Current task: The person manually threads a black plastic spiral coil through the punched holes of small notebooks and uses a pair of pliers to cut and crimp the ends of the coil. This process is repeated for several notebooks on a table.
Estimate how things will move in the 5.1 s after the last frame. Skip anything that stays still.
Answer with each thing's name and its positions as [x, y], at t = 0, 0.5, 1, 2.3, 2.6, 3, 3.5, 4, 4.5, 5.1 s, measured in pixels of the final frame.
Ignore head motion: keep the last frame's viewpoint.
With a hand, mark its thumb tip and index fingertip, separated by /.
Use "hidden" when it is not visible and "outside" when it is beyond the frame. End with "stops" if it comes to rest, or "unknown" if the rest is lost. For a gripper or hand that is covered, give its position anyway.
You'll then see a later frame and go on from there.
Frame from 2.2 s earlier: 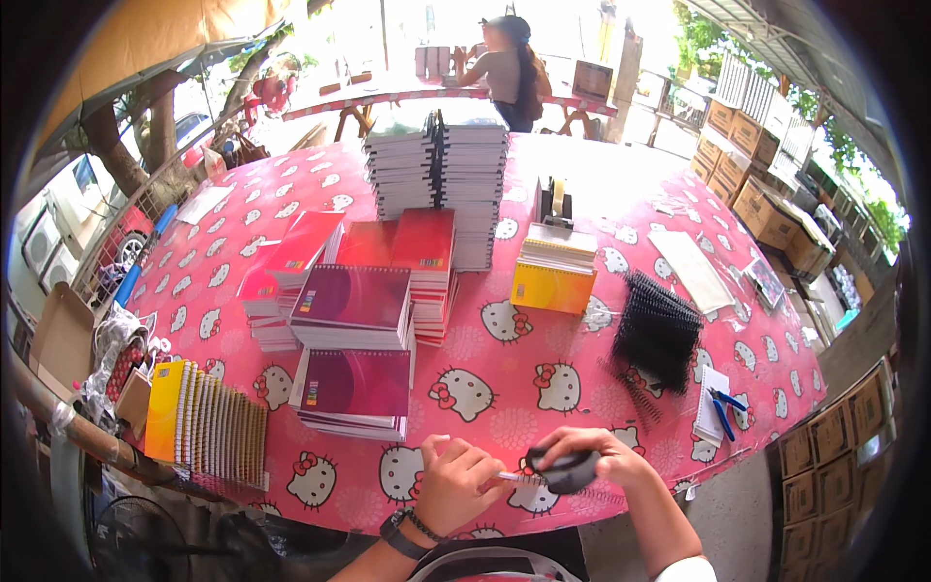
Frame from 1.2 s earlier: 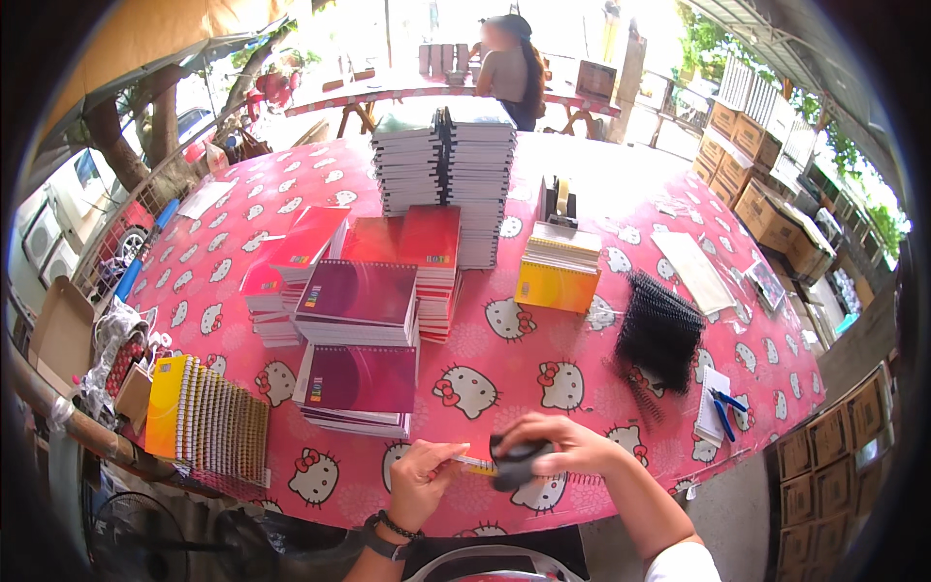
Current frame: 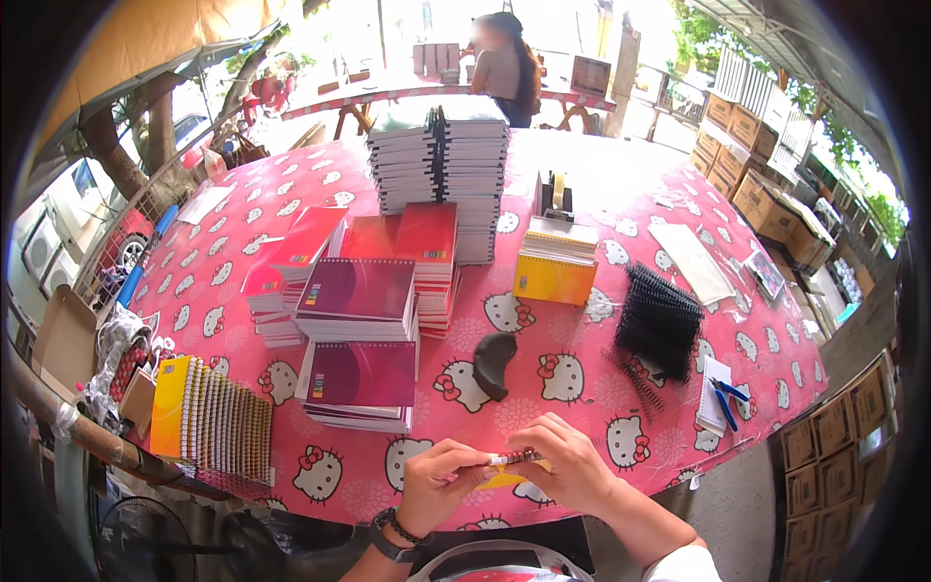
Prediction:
small yellow notebook: [502, 471] [502, 485] [503, 476] [494, 477] [509, 474] [430, 435] [134, 408] [177, 396] [181, 401] [172, 406]
small yellow notebook: [553, 281] [553, 281] [553, 281] [553, 281] [553, 281] [553, 281] [553, 281] [553, 281] [553, 281] [561, 249]
black spiral coil: [509, 458] [507, 462] [500, 458] [486, 463] [511, 448] [479, 430] [297, 417] [196, 394] [199, 399] [187, 406]
left hand: [488, 472]/[487, 458] [493, 469]/[490, 455] [490, 466]/[488, 453] [486, 465]/[475, 460] [491, 460]/[483, 453] [379, 464]/[360, 431] [115, 374]/[113, 380] [175, 412]/[158, 388] [169, 423]/[154, 387] [357, 480]/[346, 449]
right hand: [510, 462]/[506, 438] [502, 469]/[496, 440] [505, 470]/[497, 445] [492, 467]/[491, 451] [503, 457]/[501, 448] [505, 444]/[497, 394] [528, 447]/[520, 432] [528, 457]/[522, 442] [563, 374]/[556, 362] [592, 259]/[599, 255]

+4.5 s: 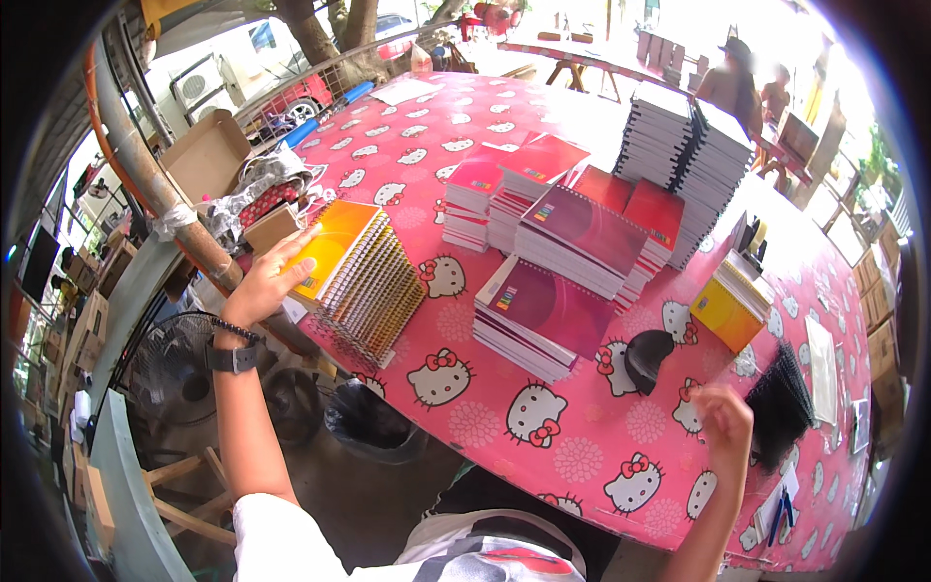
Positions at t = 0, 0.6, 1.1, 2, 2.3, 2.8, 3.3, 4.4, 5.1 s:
small yellow notebook: [727, 317] [741, 291] [624, 457] [612, 439] [611, 439] [608, 439] stops
black spiral coil: hidden hidden hidden hidden [750, 434] [673, 477] [670, 480] [668, 481] [668, 502]
left hand: [312, 262]/[310, 223] [525, 405]/[538, 369] [610, 459]/[615, 436] [624, 457]/[649, 446] [629, 458]/[645, 444] [637, 459]/[643, 450] [639, 461]/[643, 452] [640, 469]/[649, 454] [635, 485]/[642, 469]
right hand: [703, 403]/[705, 389] [762, 316]/[769, 315] [657, 465]/[666, 465] [742, 428]/[749, 416] [753, 443]/[759, 408] [654, 482]/[657, 463] [652, 485]/[653, 470] [646, 488]/[663, 471] [651, 369]/[644, 337]

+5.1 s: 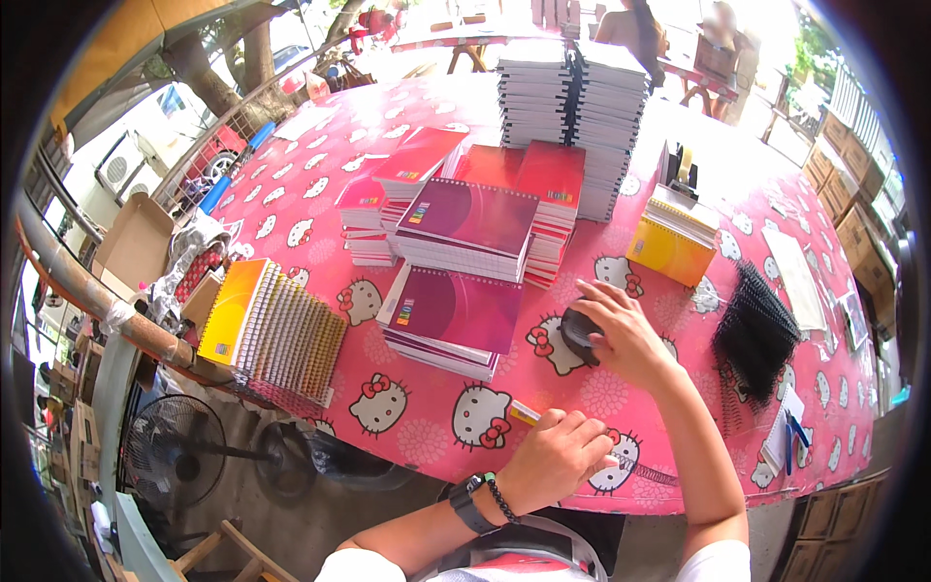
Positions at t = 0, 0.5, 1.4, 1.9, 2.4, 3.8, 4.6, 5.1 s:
black curved rubber pad: [580, 333] [640, 344] [646, 408] [651, 410] [649, 405] [639, 389] [625, 355] [563, 361]
small yellow notebook: [560, 431] [565, 433] [573, 439] [599, 420] [600, 416] [595, 412] [606, 394] [600, 378]
black spiral coil: [650, 473] [652, 473] [643, 473] [643, 445] [638, 438] [626, 430] [611, 384] [609, 374]
left hand: [609, 463]/[611, 446] [608, 466]/[610, 450] [585, 452]/[580, 434] [597, 421]/[612, 394] [596, 416]/[613, 367] [571, 380]/[580, 362] [579, 374]/[594, 354] [600, 378]/[605, 364]
right hand: [596, 337]/[578, 306] [646, 341]/[660, 318] [663, 430]/[633, 401] [647, 427]/[639, 402] [664, 409]/[639, 395] [637, 395]/[642, 369] [621, 377]/[640, 335] [604, 386]/[619, 364]

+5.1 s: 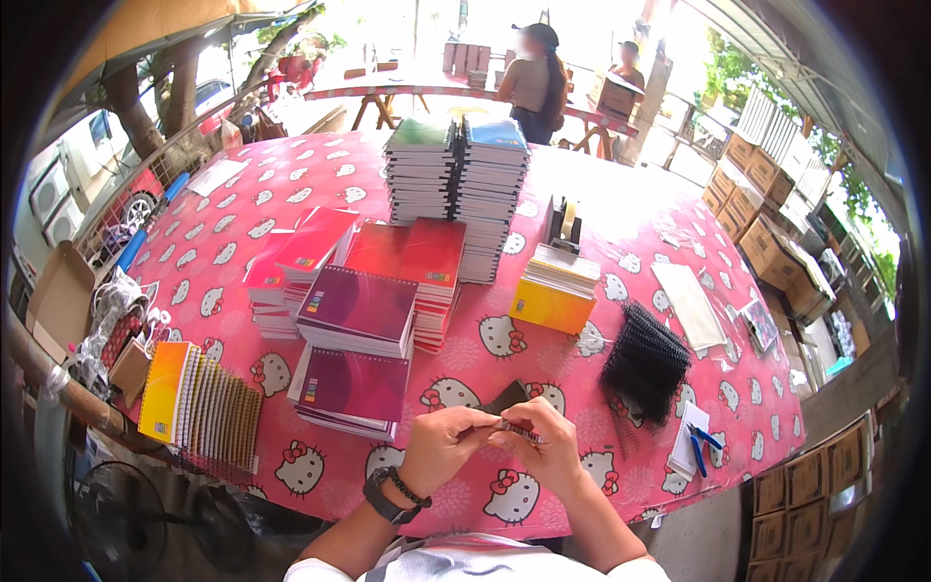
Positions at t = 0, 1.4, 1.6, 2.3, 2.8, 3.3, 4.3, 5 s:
small yellow notebook: [492, 429] [448, 432] [198, 386] [158, 378] stops
small yellow notebook: [550, 307] [550, 307] [550, 307] [550, 307] [552, 301] [488, 459] [483, 454] [468, 455]
black spiral coil: [502, 423] [492, 432] [229, 396] [175, 388] stops
black spiral coil: hidden hidden hidden hidden hidden hidden [625, 396] [544, 451]
left hand: [490, 430]/[493, 418] [427, 447]/[406, 413] [140, 371]/[149, 347] [180, 397]/[144, 356] [188, 383]/[128, 326] [459, 469]/[451, 446] [472, 465]/[482, 454] unknown
right hand: [494, 437]/[505, 418] [486, 427]/[477, 404] [497, 419]/[509, 373] [491, 400]/[487, 367] [572, 295]/[573, 290] [526, 456]/[530, 450] [620, 399]/[621, 384] [536, 460]/[526, 446]

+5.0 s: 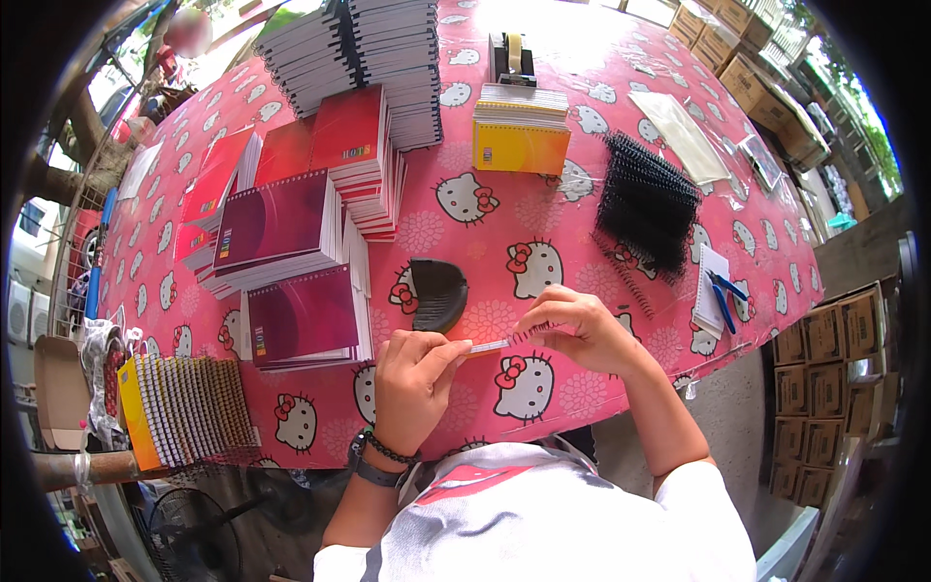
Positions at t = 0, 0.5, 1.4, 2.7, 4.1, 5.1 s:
black curved rubber pad: [438, 294] [438, 294] [555, 326] [490, 337] [495, 299] [495, 299]
small yellow notebook: [452, 359] [439, 363] [460, 365] [458, 355] [463, 381] [140, 412]
black spiral coil: [545, 330] [546, 353] [561, 391] [530, 363] [475, 351] [156, 400]
right hand: [538, 341]/[521, 328] [536, 350]/[503, 323] [573, 329]/[532, 318] [516, 357]/[496, 332] [466, 362]/[476, 338] [523, 279]/[515, 250]

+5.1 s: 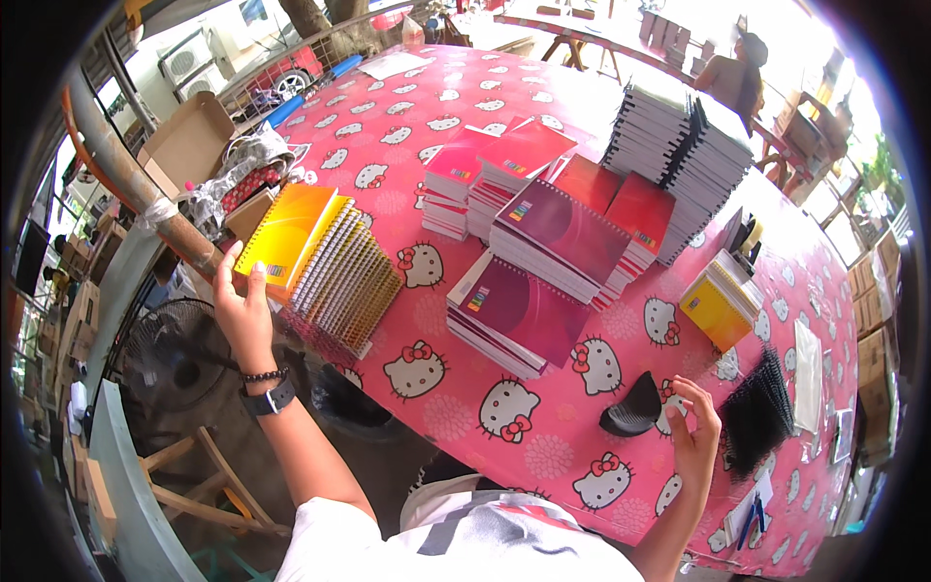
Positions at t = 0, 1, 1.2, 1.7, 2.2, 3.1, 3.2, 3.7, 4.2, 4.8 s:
small yellow notebook: [713, 313] [719, 297] [669, 354] [597, 437] [608, 436] [606, 436] [606, 436] [587, 432] stops
black spiral coil: hidden hidden hidden hidden [717, 431] [660, 466] [658, 467] [641, 496] [651, 485] [650, 487]
left hand: [251, 263]/[240, 243] [407, 346]/[383, 298] [589, 442]/[588, 386] [581, 437]/[591, 396] [605, 440]/[627, 434] [605, 443]/[625, 436] [605, 443]/[625, 436] [614, 471]/[626, 459] [622, 474]/[629, 460] [625, 480]/[632, 467]
right hand: [667, 408]/[677, 385] [732, 308]/[740, 305] [692, 374]/[703, 367] [627, 450]/[631, 441] [707, 426]/[717, 420] [644, 471]/[648, 456] [643, 472]/[646, 456] [681, 472]/[692, 458] [732, 521]/[746, 519] [748, 514]/[755, 513]

